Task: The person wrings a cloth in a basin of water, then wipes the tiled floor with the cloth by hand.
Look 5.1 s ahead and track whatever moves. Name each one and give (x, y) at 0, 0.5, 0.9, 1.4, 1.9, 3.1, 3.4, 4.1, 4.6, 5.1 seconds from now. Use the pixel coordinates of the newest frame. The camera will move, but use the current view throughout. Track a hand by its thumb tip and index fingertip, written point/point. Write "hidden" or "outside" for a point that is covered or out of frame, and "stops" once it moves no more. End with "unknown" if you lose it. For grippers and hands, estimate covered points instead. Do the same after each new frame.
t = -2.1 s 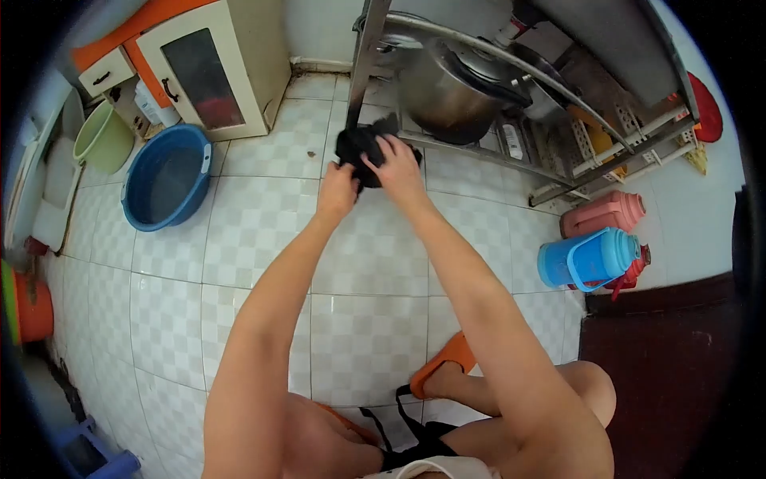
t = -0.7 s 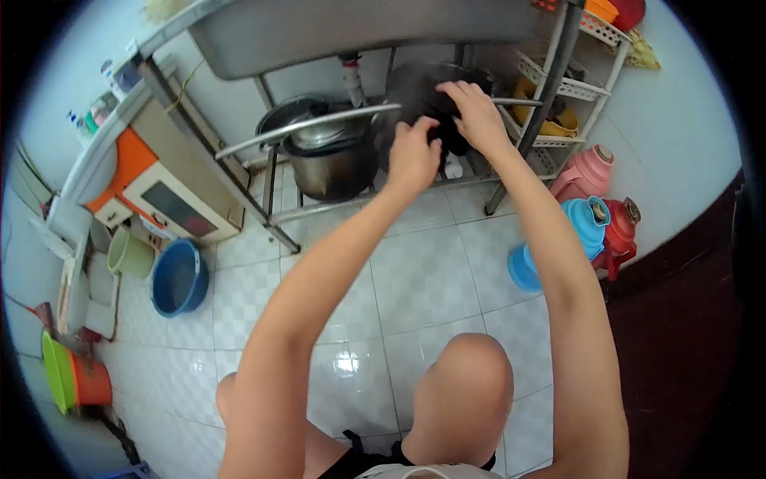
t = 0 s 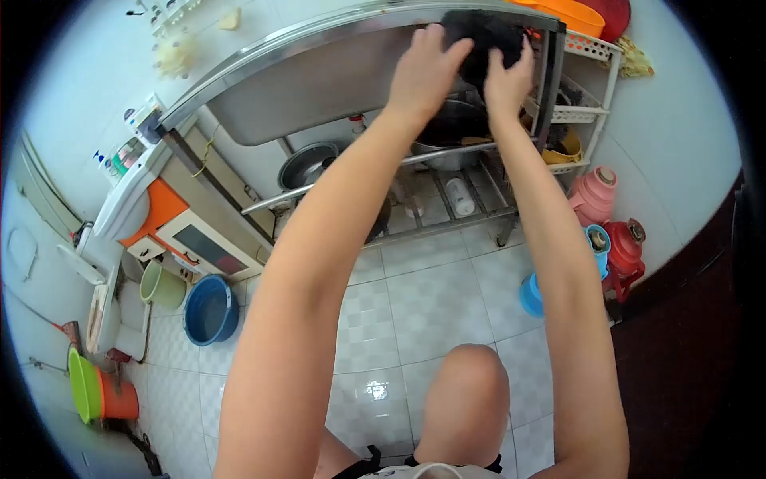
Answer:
black cloth: (481, 42) (257, 116) (238, 191) (376, 256) (413, 319) (292, 324) (311, 348) (261, 366) (261, 380) (283, 388)
left hand: (448, 64)/(472, 45) (240, 166)/(246, 152) (240, 234)/(240, 221) (368, 283)/(374, 275) (386, 331)/(394, 330) (290, 348)/(288, 334) (308, 388)/(312, 377) (248, 394)/(246, 388) (245, 400)/(237, 388) (264, 393)/(253, 382)
right hand: (494, 50)/(523, 41) (265, 149)/(239, 128) (256, 210)/(229, 206) (389, 265)/(374, 255) (418, 305)/(416, 286) (299, 343)/(293, 323) (331, 385)/(321, 370) (271, 392)/(270, 382) (266, 378)/(271, 365) (290, 410)/(283, 393)

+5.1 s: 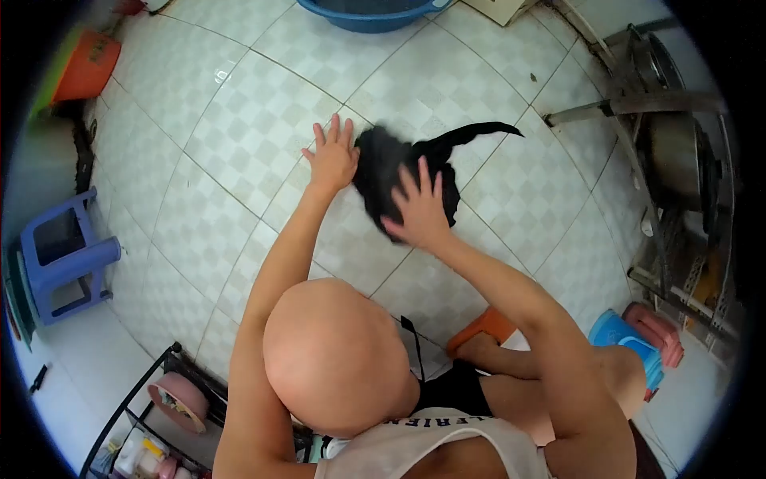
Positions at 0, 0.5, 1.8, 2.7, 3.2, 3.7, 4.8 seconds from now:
black cloth: (405, 177) (485, 86) (457, 76) (392, 113) (326, 140) (295, 108) (284, 39)
left hand: (356, 152)/(349, 122) (363, 160)/(351, 120) (350, 169)/(338, 122) (322, 188)/(311, 146) (260, 219)/(236, 181) (263, 217)/(238, 181) (235, 256)/(206, 229)
right hand: (388, 214)/(397, 182) (470, 81)/(487, 65) (439, 69)/(461, 48) (406, 128)/(402, 98) (312, 173)/(314, 132) (294, 116)/(278, 86) (254, 41)/(269, 27)

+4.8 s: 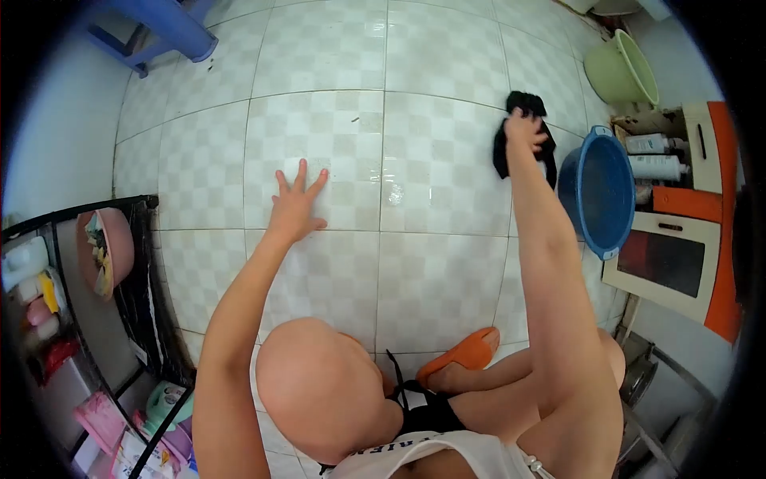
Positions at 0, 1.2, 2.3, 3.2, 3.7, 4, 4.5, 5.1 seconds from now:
black cloth: (524, 134) (360, 67) (304, 186) (421, 50) (238, 54) (185, 125) (269, 115) (247, 194)
left hand: (321, 223)/(324, 172) (329, 218)/(330, 167) (285, 245)/(277, 202) (253, 237)/(246, 190) (254, 236)/(246, 189) (255, 236)/(246, 187) (254, 234)/(251, 197) (261, 261)/(261, 221)
right hand: (515, 108)/(528, 110) (335, 84)/(337, 66) (304, 240)/(292, 201) (428, 31)/(445, 34) (208, 49)/(224, 37) (180, 153)/(170, 133) (281, 135)/(262, 116) (259, 221)/(231, 204)

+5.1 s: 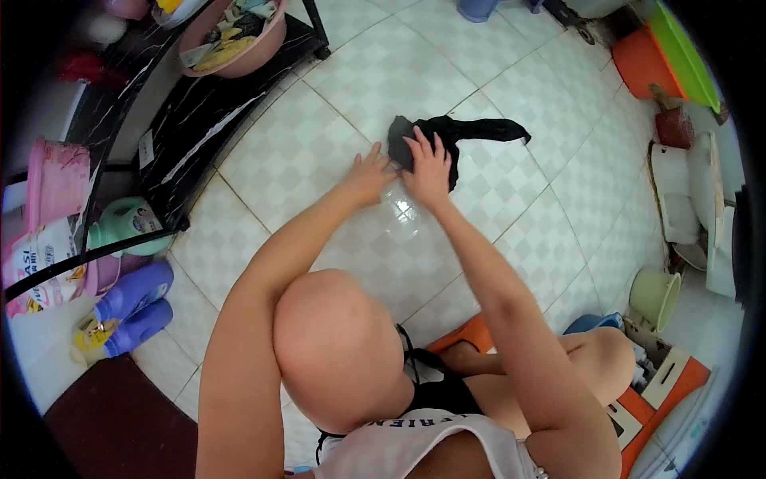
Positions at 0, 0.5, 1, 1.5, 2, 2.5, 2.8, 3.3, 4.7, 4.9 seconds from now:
black cloth: (425, 146) (523, 140) (326, 112) (432, 95) (429, 122) (508, 163) (402, 166) (570, 162) (629, 198) (619, 178)
left hand: (369, 196)/(401, 171) (319, 200)/(327, 155) (318, 202)/(327, 159) (320, 202)/(328, 157) (321, 201)/(329, 157) (320, 201)/(330, 156) (366, 207)/(366, 168) (349, 203)/(371, 181) (517, 144)/(522, 117) (544, 142)/(549, 116)
right hand: (407, 171)/(406, 138) (504, 123)/(524, 116) (327, 138)/(304, 121) (405, 108)/(417, 82) (420, 157)/(409, 124) (474, 170)/(498, 147) (401, 209)/(382, 177) (571, 159)/(562, 153) (617, 191)/(631, 190) (605, 173)/(620, 172)

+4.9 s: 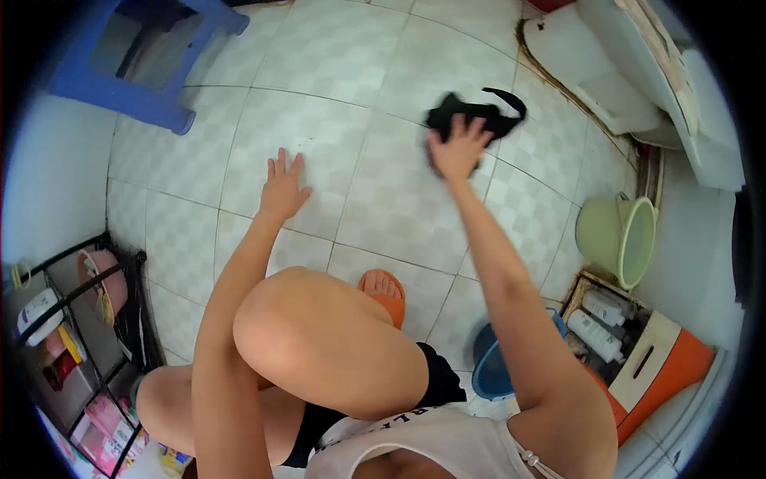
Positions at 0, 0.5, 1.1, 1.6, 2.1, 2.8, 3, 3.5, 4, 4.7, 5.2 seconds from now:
black cloth: (467, 126) (462, 137) (515, 173) (559, 120) (510, 97) (596, 23) outside (580, 47) (527, 38) (547, 39) outside
left hand: (308, 192)/(299, 156) (362, 145)/(364, 114) (357, 154)/(371, 134) (361, 160)/(382, 117) (370, 150)/(392, 105) (384, 143)/(403, 101) (376, 132)/(402, 102) (380, 124)/(404, 104) (374, 131)/(402, 101) (375, 130)/(405, 100) (381, 132)/(408, 99)
right hand: (439, 136)/(465, 115) (446, 152)/(468, 126) (481, 196)/(504, 177) (542, 116)/(561, 108) (504, 120)/(506, 97) (598, 38)/(592, 27) (560, 2)/outside (586, 60)/(576, 45) (526, 46)/(523, 34) (544, 37)/(539, 31) (588, 12)/(585, 2)

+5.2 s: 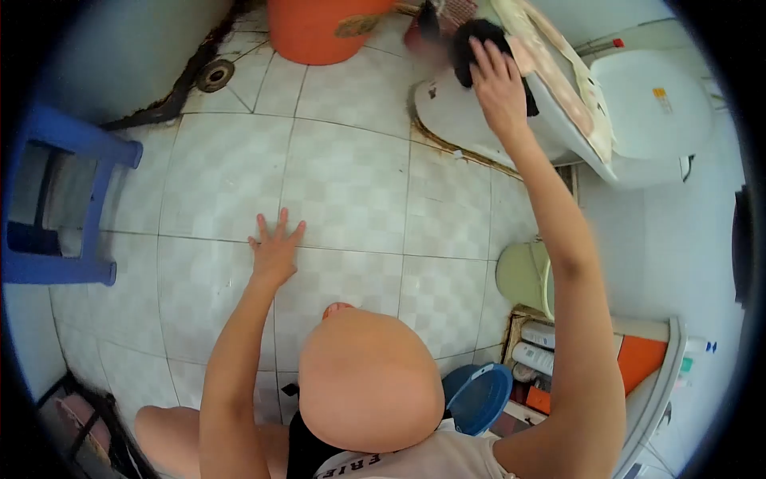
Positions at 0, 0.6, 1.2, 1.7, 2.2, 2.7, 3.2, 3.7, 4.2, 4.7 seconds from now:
black cloth: (486, 60) (501, 146) (367, 143) (376, 85) (300, 114) (262, 98) (231, 134) (238, 111) (173, 205) (321, 152)
left hand: (287, 265)/(305, 224) (287, 272)/(300, 226) (288, 271)/(304, 223) (285, 264)/(301, 226) (242, 278)/(226, 232) (221, 285)/(204, 238) (226, 286)/(206, 239) (209, 303)/(194, 256) (214, 301)/(198, 255) (210, 300)/(215, 269)
right hand: (483, 79)/(480, 67) (505, 159)/(513, 138) (375, 160)/(371, 141) (353, 75)/(365, 67) (289, 130)/(289, 98) (244, 114)/(245, 88) (219, 162)/(212, 138) (215, 122)/(218, 101) (182, 233)/(163, 218) (297, 161)/(312, 138)

